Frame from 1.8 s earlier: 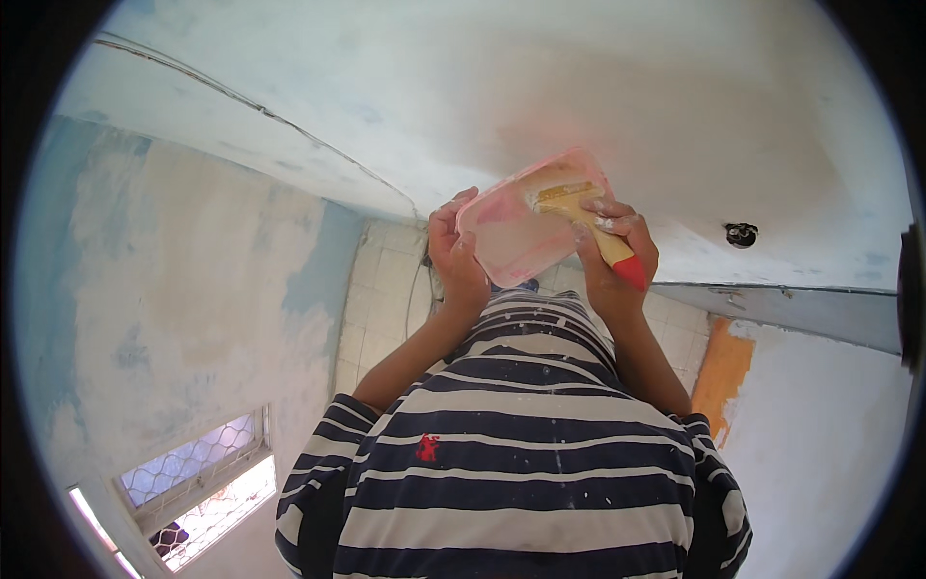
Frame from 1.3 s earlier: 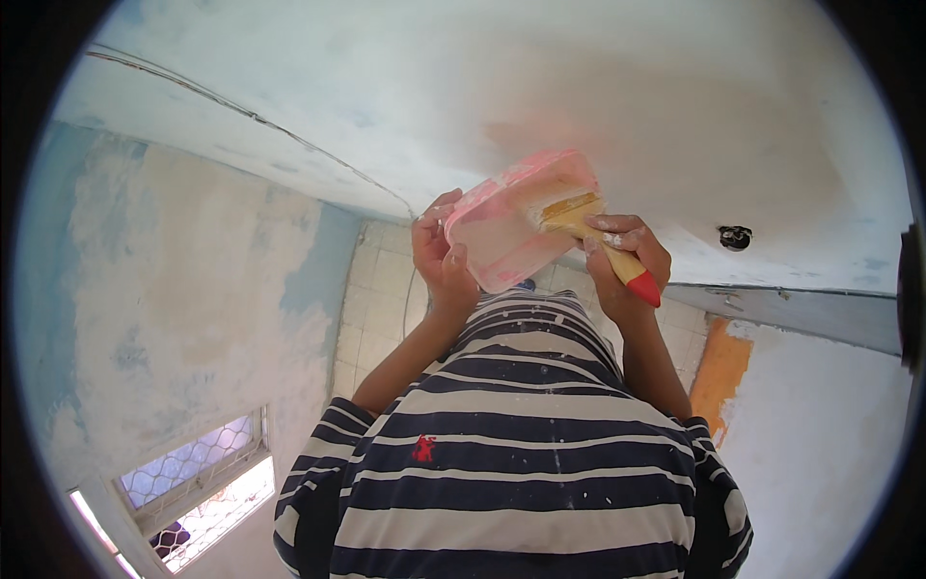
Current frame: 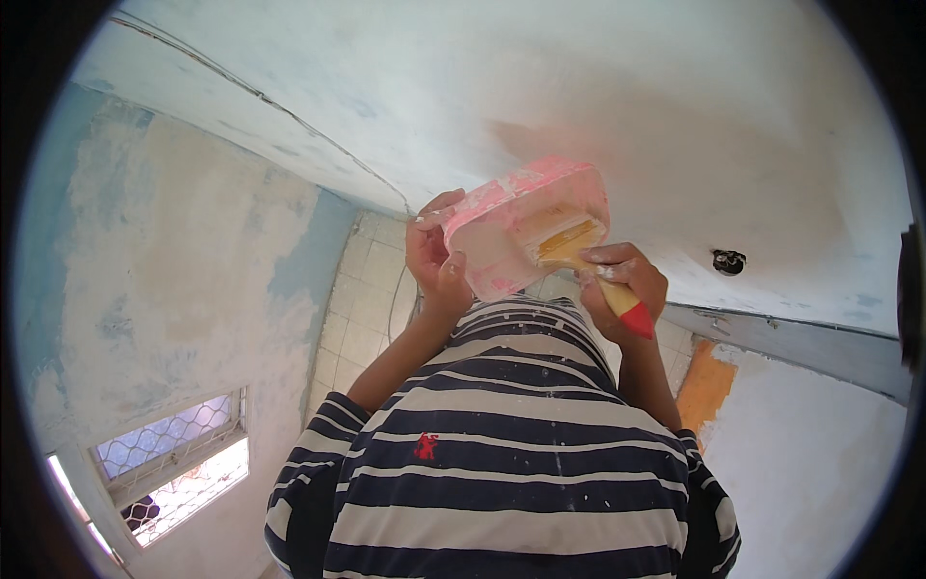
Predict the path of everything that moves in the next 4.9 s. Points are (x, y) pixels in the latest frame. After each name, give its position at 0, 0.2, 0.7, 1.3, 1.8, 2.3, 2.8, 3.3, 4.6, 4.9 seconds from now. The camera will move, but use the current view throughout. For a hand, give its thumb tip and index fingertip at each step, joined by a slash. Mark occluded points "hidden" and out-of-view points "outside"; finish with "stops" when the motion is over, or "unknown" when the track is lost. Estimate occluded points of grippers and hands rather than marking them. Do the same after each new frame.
pink plastic paint container: (518, 229) (518, 230) (508, 248) (488, 226) (475, 237) (457, 233) (436, 233) (446, 226) (451, 229) (442, 230)
wooden paintbrush with red tip: (582, 259) (604, 244) (599, 247) (632, 212) hidden hidden hidden hidden (237, 59) hidden
left hand: (460, 247)/(449, 211) (458, 235)/(449, 206) (453, 239)/(458, 225) (428, 228)/(428, 220) (415, 228)/(425, 223) (401, 233)/(408, 227) (384, 229)/(394, 225) (393, 222)/(400, 217) (399, 228)/(403, 221) (391, 228)/(394, 221)
right hand: (584, 272)/(604, 274) (625, 258)/(640, 258) (645, 240)/(634, 239) (664, 239)/(689, 213) unknown

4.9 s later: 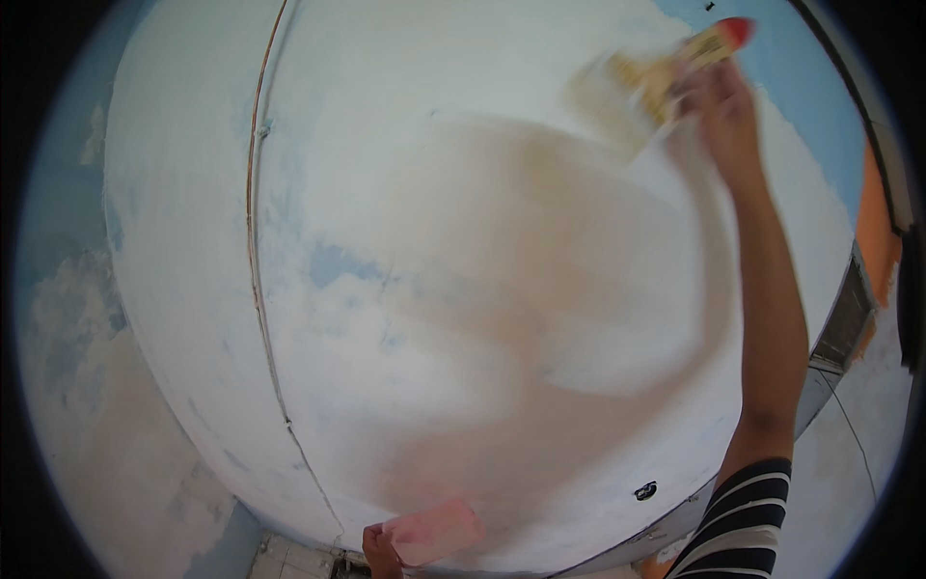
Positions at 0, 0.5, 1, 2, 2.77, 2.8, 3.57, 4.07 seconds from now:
pink plastic paint container: (434, 531) (443, 526) (436, 528) (446, 542) (488, 534) (490, 533) (510, 542) (522, 541)
wooden paintbrush with red tip: (658, 83) (509, 430) (755, 76) (591, 407) (657, 399) (647, 417) (759, 296) (615, 529)
left hand: (389, 532)/(387, 527) (395, 526)/(396, 523) (396, 523)/(390, 521) (407, 545)/(404, 538) (448, 531)/(444, 526) (449, 529)/(448, 525) (478, 547)/(473, 537) (490, 550)/(483, 541)
right hand: (692, 64)/(679, 54) (521, 445)/(506, 439) (755, 88)/(761, 82) (595, 429)/(588, 428) (668, 420)/(661, 405) (655, 448)/(648, 439) (752, 324)/(755, 305) (600, 530)/(608, 524)

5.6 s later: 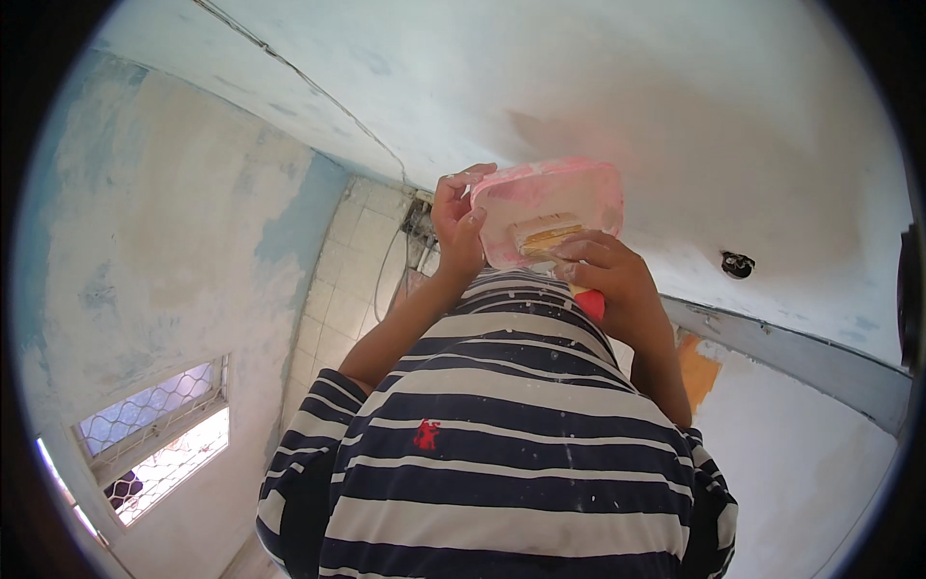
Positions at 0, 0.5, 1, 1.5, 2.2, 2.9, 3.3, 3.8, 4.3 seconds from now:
pink plastic paint container: (546, 211) (512, 199) (525, 188) (521, 193) (522, 204) (510, 205) (521, 206) (516, 203) (525, 205)
wooden paintbrush with red tip: (564, 258) (591, 244) (712, 194) (745, 127) (706, 176) (623, 214) (707, 190) (737, 185) hidden
left hand: (483, 206)/(479, 178) (453, 187)/(462, 179) (452, 165)/(463, 161) (453, 168)/(463, 164) (450, 176)/(460, 170) (445, 182)/(458, 175) (449, 182)/(462, 177) (447, 186)/(455, 178) (463, 178)/(469, 175)
right hand: (567, 292)/(565, 276) (603, 286)/(612, 280) (750, 279)/(775, 270) (806, 197)/(816, 164) (755, 213)/(771, 191) (649, 229)/(661, 212) (744, 222)/(754, 205) (778, 236)/(798, 214) unknown

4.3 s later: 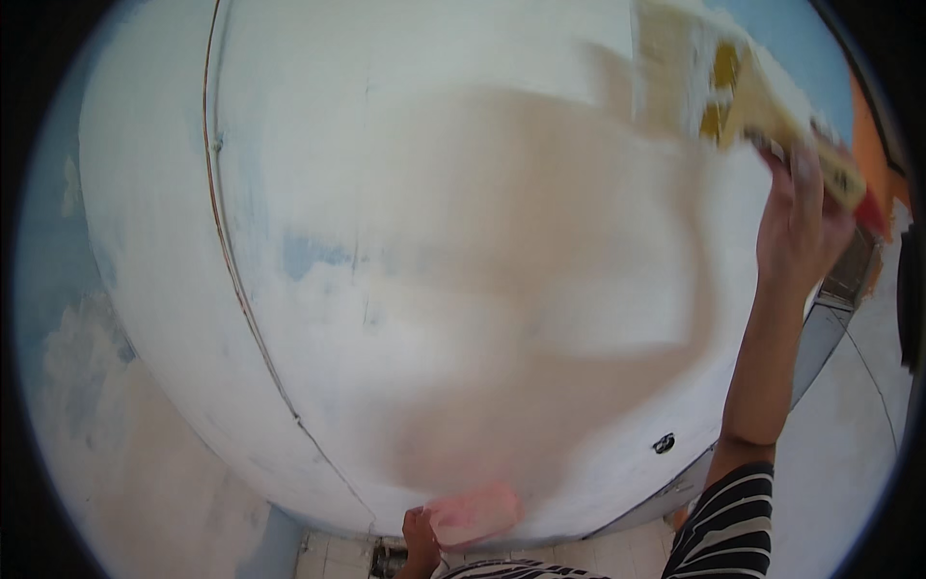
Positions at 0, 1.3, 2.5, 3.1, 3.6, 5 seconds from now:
pink plastic paint container: (473, 515) (464, 512) (460, 518) (464, 513) (461, 508) (450, 511)
wooden paintbrush with red tip: (752, 109) (515, 134) outside (485, 68) (429, 329) outside
left hand: (426, 512)/(428, 510) (418, 510)/(422, 509) (416, 515)/(418, 512) (417, 510)/(420, 507) (414, 508)/(416, 507) (404, 510)/(406, 506)
right hand: (798, 156)/(805, 126) (531, 158)/(509, 150) outside (501, 60)/(494, 50) (440, 338)/(424, 329) outside

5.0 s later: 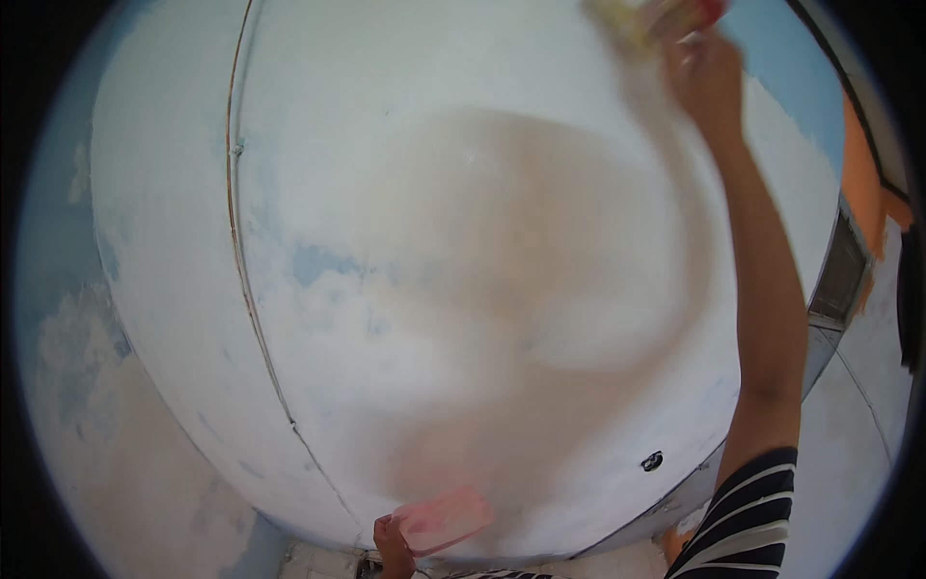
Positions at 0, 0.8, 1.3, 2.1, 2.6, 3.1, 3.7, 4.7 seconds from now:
pink plastic paint container: (441, 521) (443, 520) (442, 526) (449, 533) (462, 509) (474, 503) (495, 512) (513, 508)
wooden paintbrush with red tip: (654, 22) (482, 141) outside (512, 461) (534, 500) (523, 502) (516, 527) (536, 518)
left hand: (396, 518)/(398, 515) (398, 517)/(399, 516) (390, 525)/(392, 524) (407, 538)/(402, 535) (422, 522)/(411, 504) (431, 517)/(421, 504) (459, 538)/(440, 522) (483, 534)/(459, 521)
right hand: (649, 44)/(649, 44) (518, 176)/(496, 168) outside (527, 453)/(530, 438) (542, 490)/(556, 481) (521, 508)/(534, 492) (512, 535)/(527, 519) (523, 528)/(538, 513)

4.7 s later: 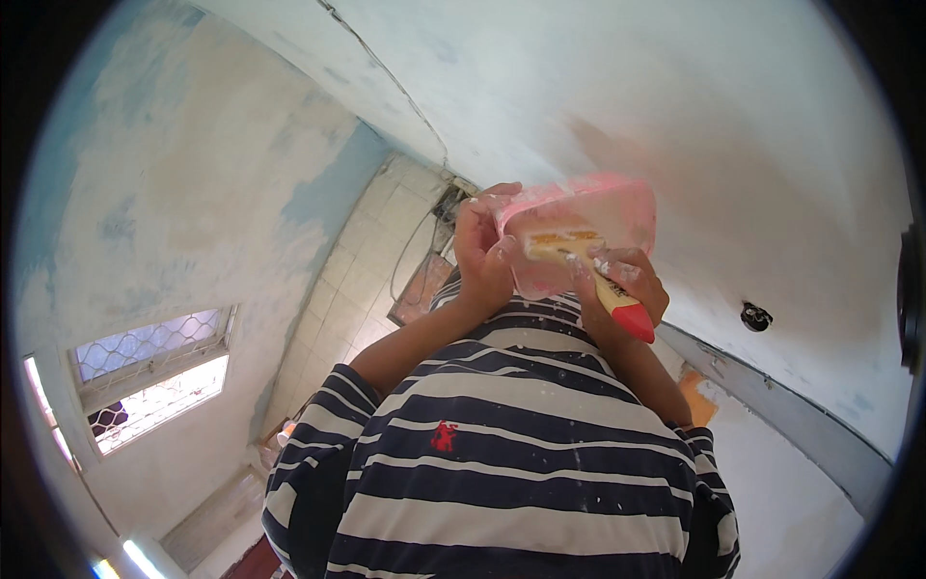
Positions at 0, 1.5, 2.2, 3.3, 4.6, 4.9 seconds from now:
pink plastic paint container: (579, 229) (508, 203) (496, 193) (486, 142) (465, 159) (467, 158)
wooden paintbrush with red tip: (589, 268) (606, 213) (636, 108) hidden hidden hidden
left hand: (513, 237)/(505, 199) (444, 197)/(445, 178) (432, 185)/(437, 179) (426, 136)/(434, 130) (412, 151)/(418, 147) (425, 159)/(419, 147)
right hand: (565, 267)/(595, 264) (638, 224)/(635, 215) (733, 143)/(720, 121) unknown

